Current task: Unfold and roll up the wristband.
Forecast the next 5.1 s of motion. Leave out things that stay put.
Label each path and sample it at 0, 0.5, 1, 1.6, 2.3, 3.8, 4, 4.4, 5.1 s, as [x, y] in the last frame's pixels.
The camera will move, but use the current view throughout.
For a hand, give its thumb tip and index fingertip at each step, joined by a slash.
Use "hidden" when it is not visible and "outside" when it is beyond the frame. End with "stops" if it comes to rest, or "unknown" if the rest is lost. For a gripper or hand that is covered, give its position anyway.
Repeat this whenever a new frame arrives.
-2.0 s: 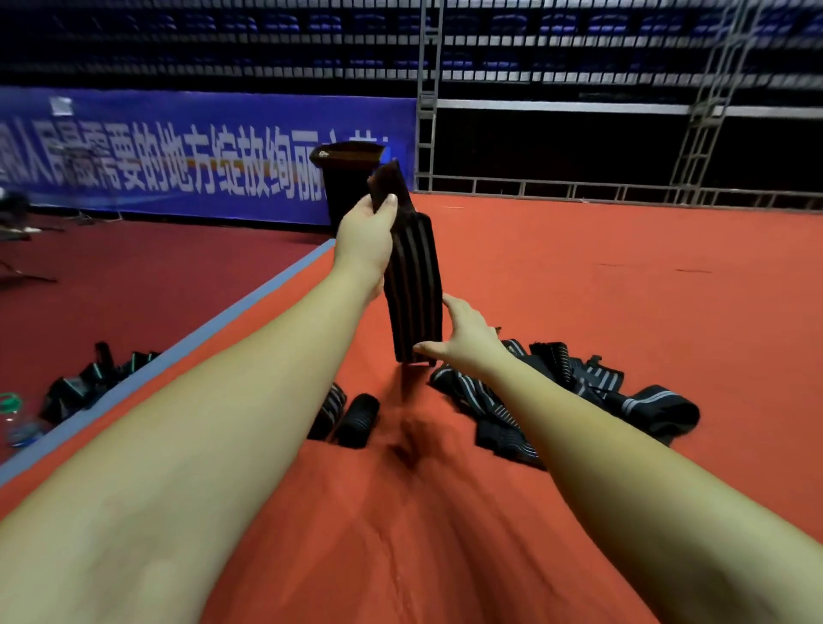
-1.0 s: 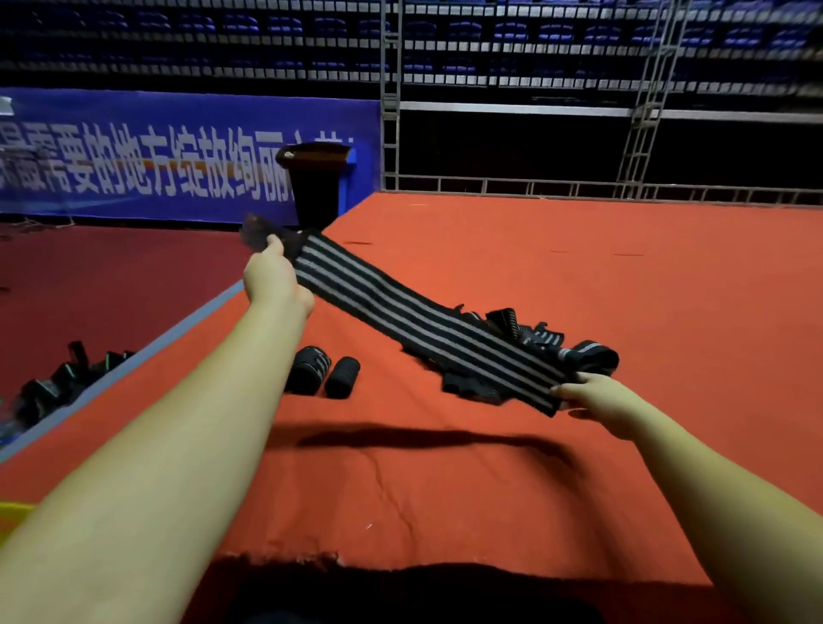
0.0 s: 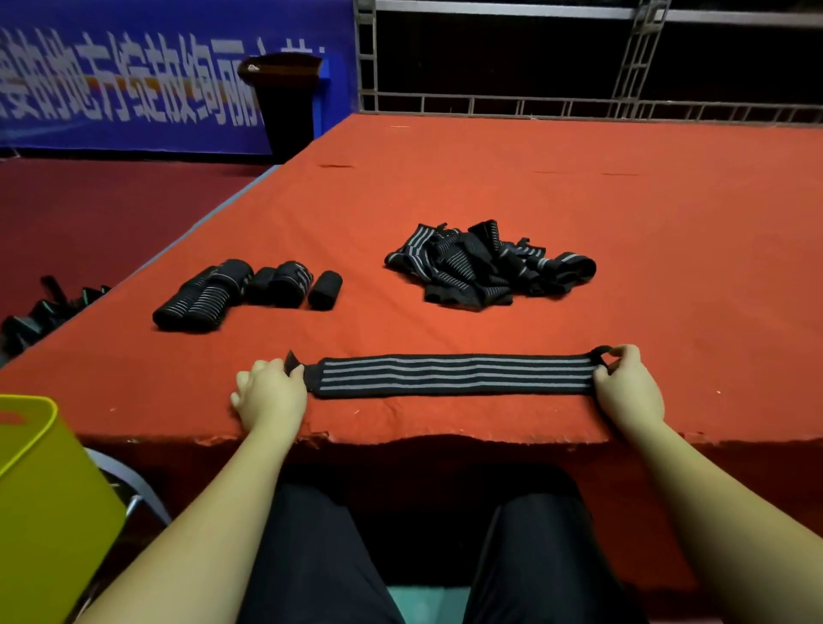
black wristband with double centre stripe: [566, 270] [566, 270] [566, 270] [557, 265] [612, 240] [441, 249] [422, 257] [440, 311] [424, 343]
left hand: [293, 362]/[284, 378] [298, 364]/[272, 345] [505, 286]/[509, 289] [540, 270]/[541, 269] [572, 267]/[565, 272] [404, 221]/[405, 219] [363, 232]/[362, 234] [292, 276]/[289, 275] [279, 319]/[276, 312]
right hand: [603, 369]/[613, 359] [606, 373]/[603, 370] [580, 308]/[577, 303] [552, 276]/[563, 252] [636, 232]/[629, 224] [488, 276]/[474, 250] [520, 217]/[520, 224] [591, 245]/[585, 247] [606, 291]/[577, 290]

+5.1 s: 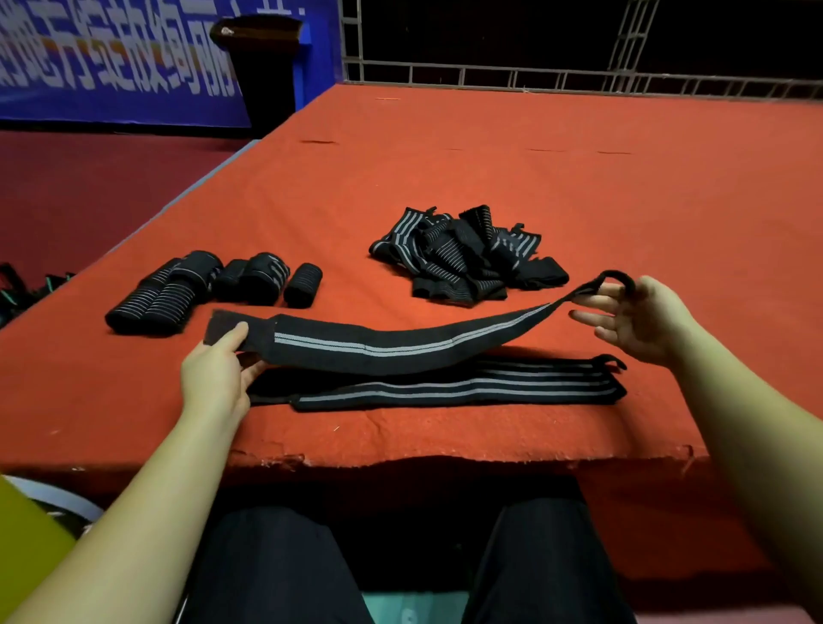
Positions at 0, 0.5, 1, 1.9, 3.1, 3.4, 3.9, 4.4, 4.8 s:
black wristband with double centre stripe: [411, 347] [413, 370] [424, 377] [442, 377] [469, 357] [440, 245] [499, 115] [498, 153] [433, 258]
left hand: [246, 325]/[242, 317] [247, 346]/[249, 345] [254, 366]/[259, 375] [297, 352]/[284, 338] [502, 274]/[485, 243] [504, 39]/[522, 64] outside outside [412, 78]/[447, 69]
right hand: [612, 291]/[580, 289] [595, 329]/[593, 312] [599, 353]/[595, 337] [608, 365]/[637, 359] [546, 263]/[558, 262] [538, 77]/[558, 48] outside outside [468, 66]/[429, 72]

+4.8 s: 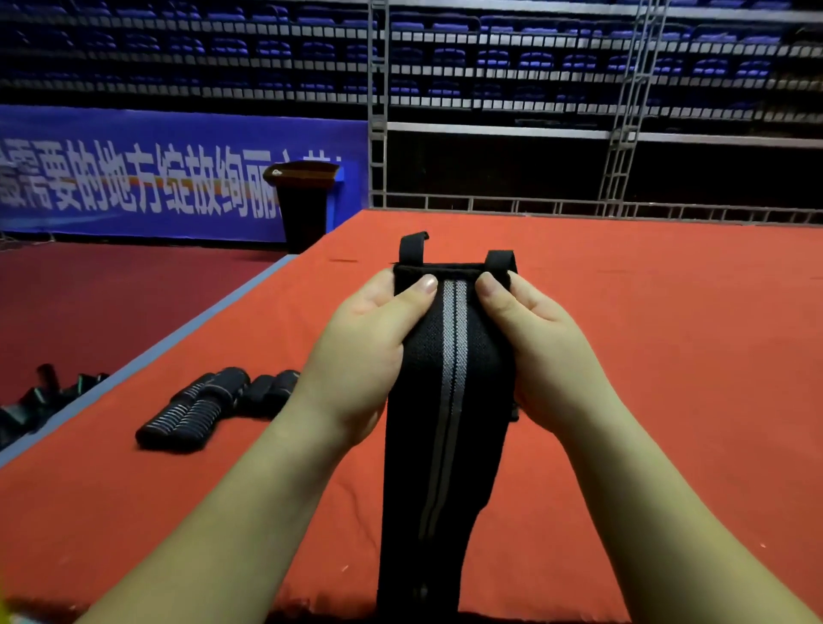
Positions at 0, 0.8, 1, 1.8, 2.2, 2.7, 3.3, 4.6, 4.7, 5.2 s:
black wristband with four grey stripes: hidden hidden hidden [427, 434] [426, 446] [425, 458] [416, 457] [423, 460] stops
black wristband with double centre stripe: [445, 418] [442, 490] [431, 497] [424, 523] [430, 520] [426, 528] [417, 530] stops
left hand: [429, 282]/[455, 273] [416, 415]/[429, 391] [397, 417]/[419, 414] [410, 448]/[416, 428] [414, 458]/[422, 435] [401, 475]/[411, 460] [398, 449]/[418, 449] [403, 451]/[414, 449] [404, 454]/[415, 451] [407, 462]/[410, 449]
right hand: [470, 279]/[441, 278] [442, 403]/[421, 388] [468, 412]/[458, 427] [459, 449]/[438, 422] [453, 462]/[438, 431] [461, 439]/[461, 466] [450, 450]/[430, 441] [454, 441]/[428, 433] [447, 451]/[425, 431] [444, 445]/[418, 438]

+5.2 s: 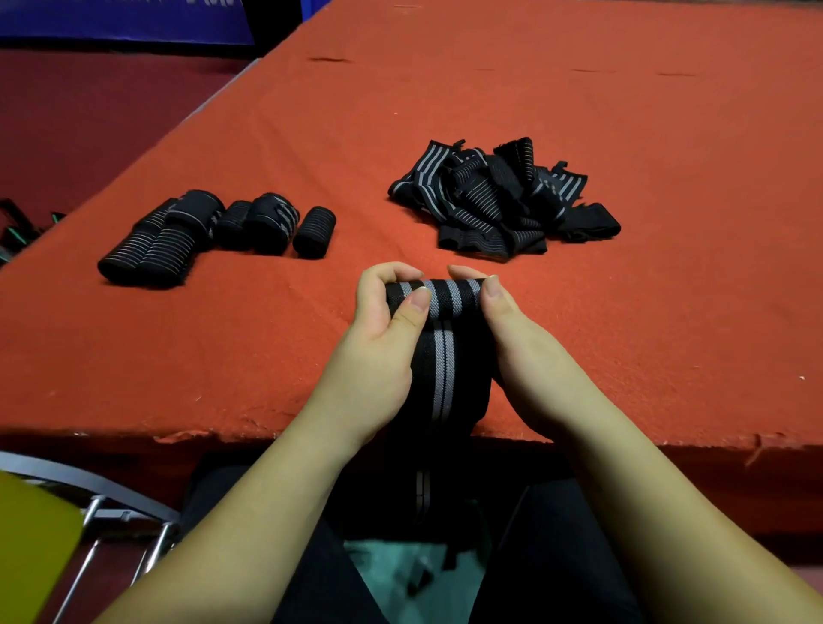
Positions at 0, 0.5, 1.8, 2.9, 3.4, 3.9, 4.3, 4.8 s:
black wristband with four grey stripes: [442, 299] [433, 312] [425, 305] [429, 346] [437, 354] [429, 368] [433, 365] [437, 376]
black wristband with double centre stripe: [444, 376] [442, 388] [440, 402] [441, 439] [434, 458] [440, 475] [440, 464] [437, 471]
left hand: [426, 293]/[429, 278] [435, 327]/[446, 287] [439, 333]/[434, 276] [430, 361]/[429, 324] [427, 384]/[437, 349] [437, 372]/[430, 353] [441, 379]/[426, 349] [418, 347]/[424, 363]
right hand: [476, 273]/[437, 266] [466, 280]/[433, 306] [457, 293]/[440, 295] [470, 304]/[434, 352] [459, 354]/[449, 340] [462, 344]/[435, 353] [465, 340]/[439, 356] [450, 381]/[444, 354]

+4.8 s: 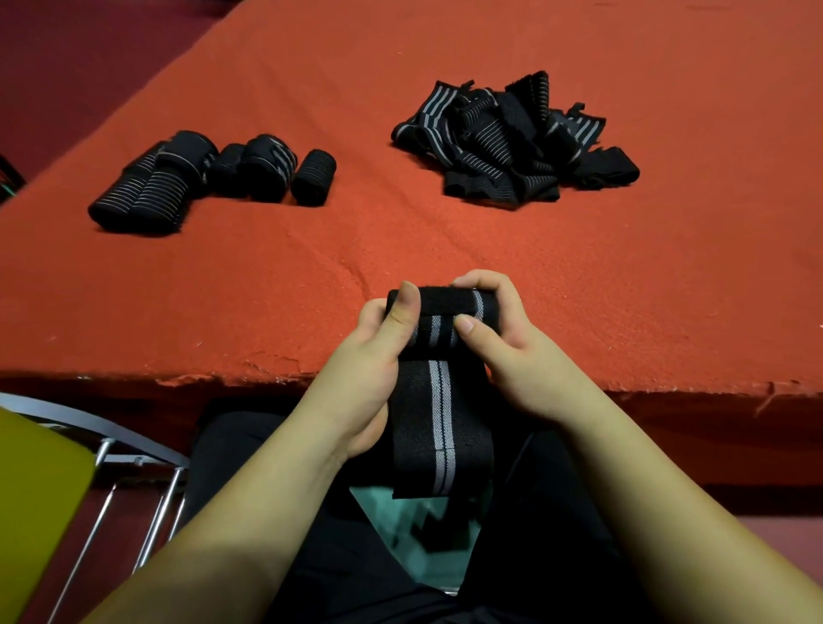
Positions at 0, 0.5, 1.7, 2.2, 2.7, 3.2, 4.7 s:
black wristband with four grey stripes: [442, 315] [430, 317] [441, 305] [436, 309] [427, 320] [422, 313] [363, 253]
black wristband with double centre stripe: [441, 409] [431, 398] [452, 390] [450, 391] [436, 398] [434, 387] [411, 306]
left hand: [423, 280]/[429, 305] [431, 332]/[424, 299] [433, 326]/[433, 284] [423, 349]/[421, 277] [409, 287]/[417, 300] [441, 335]/[413, 290] [381, 267]/[340, 248]
right hand: [456, 320]/[450, 292] [457, 297]/[423, 311] [482, 263]/[435, 288] [462, 289]/[445, 281] [446, 313]/[431, 286] [447, 280]/[419, 307] [428, 314]/[459, 321]

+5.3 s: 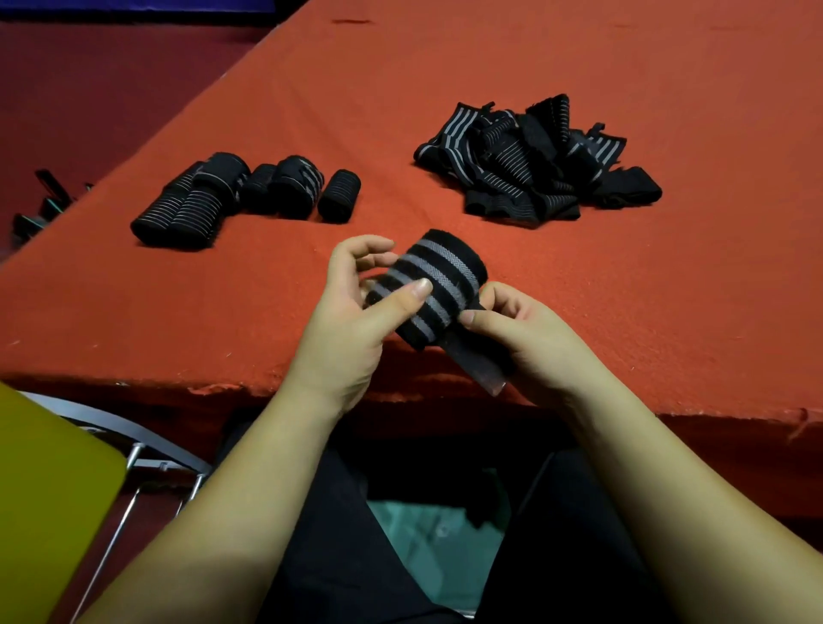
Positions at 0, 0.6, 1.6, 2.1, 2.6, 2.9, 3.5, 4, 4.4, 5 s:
black wristband with four grey stripes: [428, 286] [399, 282] [327, 249] [249, 218] [230, 218] stops
black wristband with double centre stripe: [463, 341] [437, 300] [324, 259] [249, 232] [230, 234] stops
black wristband with four grey stripes: hidden [585, 157] [585, 157] [585, 157] [585, 157] [585, 157] [585, 157] [580, 163] [583, 168] [510, 260]
left hand: [431, 287]/[408, 245] [421, 305]/[385, 255] [333, 275]/[296, 220] [245, 233]/[238, 230] [216, 247]/[209, 238] [213, 252]/[203, 240] [442, 230]/[454, 221] [569, 152]/[561, 143] [594, 141]/[570, 157] [500, 219]/[497, 208]
right hand: [457, 314]/[484, 321] [440, 304]/[417, 300] [326, 236]/[326, 272] [258, 219]/[272, 221] [250, 233]/[259, 227] [254, 243]/[256, 234] [515, 226]/[506, 219] [597, 162]/[607, 165] [598, 178]/[606, 164] [608, 210]/[616, 219]

